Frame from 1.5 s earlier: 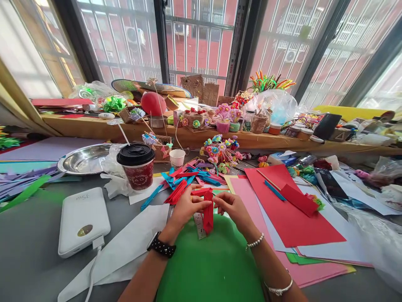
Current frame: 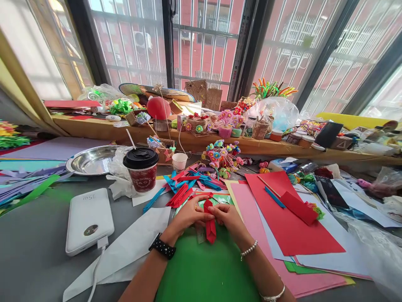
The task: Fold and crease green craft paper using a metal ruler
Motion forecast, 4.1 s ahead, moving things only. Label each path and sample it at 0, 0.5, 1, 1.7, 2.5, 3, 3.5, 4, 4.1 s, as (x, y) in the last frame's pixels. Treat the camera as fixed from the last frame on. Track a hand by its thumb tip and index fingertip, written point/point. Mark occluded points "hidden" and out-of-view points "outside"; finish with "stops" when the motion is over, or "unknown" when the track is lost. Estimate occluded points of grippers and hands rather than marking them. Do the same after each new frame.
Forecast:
folded red paper strip: (210, 221) (206, 210) (205, 206) (204, 203) (210, 200) (212, 199) (213, 201) stops
left hand: (216, 216)/(210, 198) (212, 209)/(206, 193) (210, 203)/(204, 197) (208, 205)/(206, 201) (209, 206)/(210, 203) (208, 202)/(210, 203) (210, 203)/(210, 201) stops
right hand: (209, 207)/(210, 216) (210, 207)/(209, 209) (209, 208)/(209, 212) (215, 207)/(209, 203) (217, 207)/(215, 199) (218, 205)/(217, 205) (219, 202)/(219, 198) (218, 205)/(217, 203) (218, 205)/(217, 205)

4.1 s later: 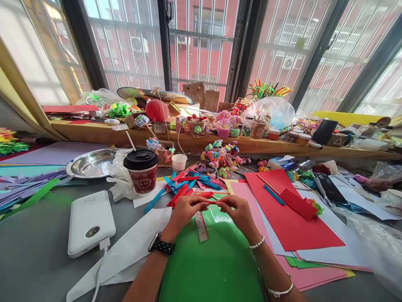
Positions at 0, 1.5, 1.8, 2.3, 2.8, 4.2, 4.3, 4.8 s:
folded red paper strip: (212, 201) (212, 205) (210, 208) (173, 176) (189, 189) stops
left hand: (209, 204)/(212, 203) (211, 206)/(210, 207) (207, 209)/(206, 211) (171, 185)/(171, 186) (211, 215)/(213, 199) (263, 240)/(254, 211) (265, 242)/(256, 214) (261, 239)/(253, 213)
right hand: (218, 203)/(217, 204) (214, 205)/(214, 207) (214, 207)/(214, 210) (231, 191)/(229, 197) (215, 207)/(216, 212) (261, 225)/(256, 204) (266, 225)/(257, 206) (273, 212)/(267, 200)

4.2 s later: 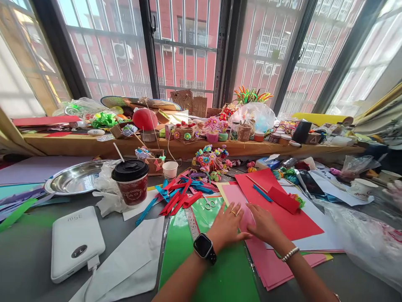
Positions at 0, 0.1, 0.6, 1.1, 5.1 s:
green paper sheet: hidden hidden hidden (267, 230) (201, 249)
left hand: (253, 239)/(245, 212) (255, 241)/(247, 215) (252, 238)/(245, 214) (252, 237)/(238, 209) (200, 198)/(201, 200)
right hand: (252, 225)/(246, 206) (256, 224)/(248, 207) (262, 211)/(256, 200) (263, 210)/(255, 207) (238, 250)/(220, 237)

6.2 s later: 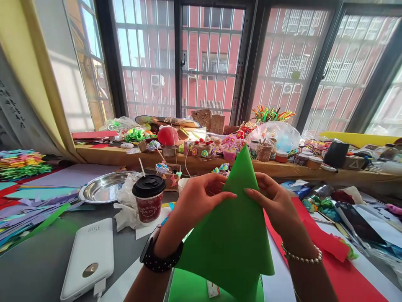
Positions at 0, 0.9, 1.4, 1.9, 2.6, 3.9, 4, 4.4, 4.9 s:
green paper sheet: (229, 231) (246, 227) (244, 220) (246, 217) (267, 215) (243, 230) (241, 229) (250, 232) (250, 230)
left hand: (236, 197)/(234, 187) (232, 205)/(238, 205) (229, 213)/(227, 217) (228, 212)/(229, 216) (209, 225)/(221, 221) (239, 222)/(242, 215) (242, 222)/(243, 216) (241, 234)/(245, 229) (234, 230)/(249, 228)
right hand: (248, 191)/(246, 178) (260, 211)/(258, 195) (270, 195)/(267, 185) (269, 196)/(266, 185) (288, 204)/(294, 200) (257, 214)/(258, 207) (258, 217)/(259, 207) (271, 216)/(275, 207) (277, 215)/(281, 210)

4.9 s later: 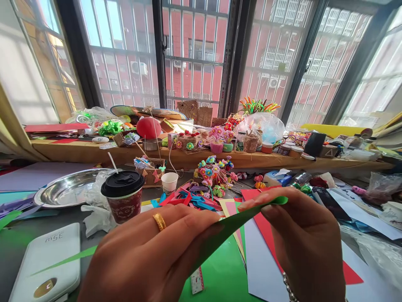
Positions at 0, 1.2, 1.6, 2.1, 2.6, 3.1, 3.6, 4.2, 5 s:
green paper sheet: (226, 228) (223, 234) (222, 235) (220, 238) (200, 227) (215, 233) (220, 222) (219, 217) (220, 217)
right hand: (257, 208)/(261, 202) (266, 209)/(273, 209) (270, 209)/(275, 209) (277, 208)/(278, 212) (215, 227)/(213, 198) (226, 208)/(224, 209) (229, 202)/(229, 202) (231, 186)/(229, 184) (235, 181)/(237, 185)

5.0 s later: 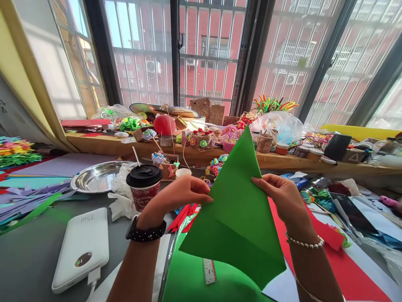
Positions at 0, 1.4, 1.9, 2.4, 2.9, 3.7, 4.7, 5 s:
green paper sheet: (237, 214) (229, 191) (224, 193) (218, 187) (217, 187) (212, 188) (249, 146) (244, 148)
left hand: (215, 200)/(209, 202) (210, 182)/(201, 187) (202, 180)/(198, 183) (197, 178)/(194, 179) (194, 177)/(190, 176) (191, 178)/(188, 179) (253, 198)/(248, 176) (238, 181)/(234, 167)
right hand: (253, 179)/(254, 184) (250, 182)/(252, 187) (247, 185)/(250, 190) (247, 188)/(248, 193) (248, 187)/(250, 192) (252, 183)/(253, 189) (246, 175)/(240, 171) (244, 175)/(237, 170)

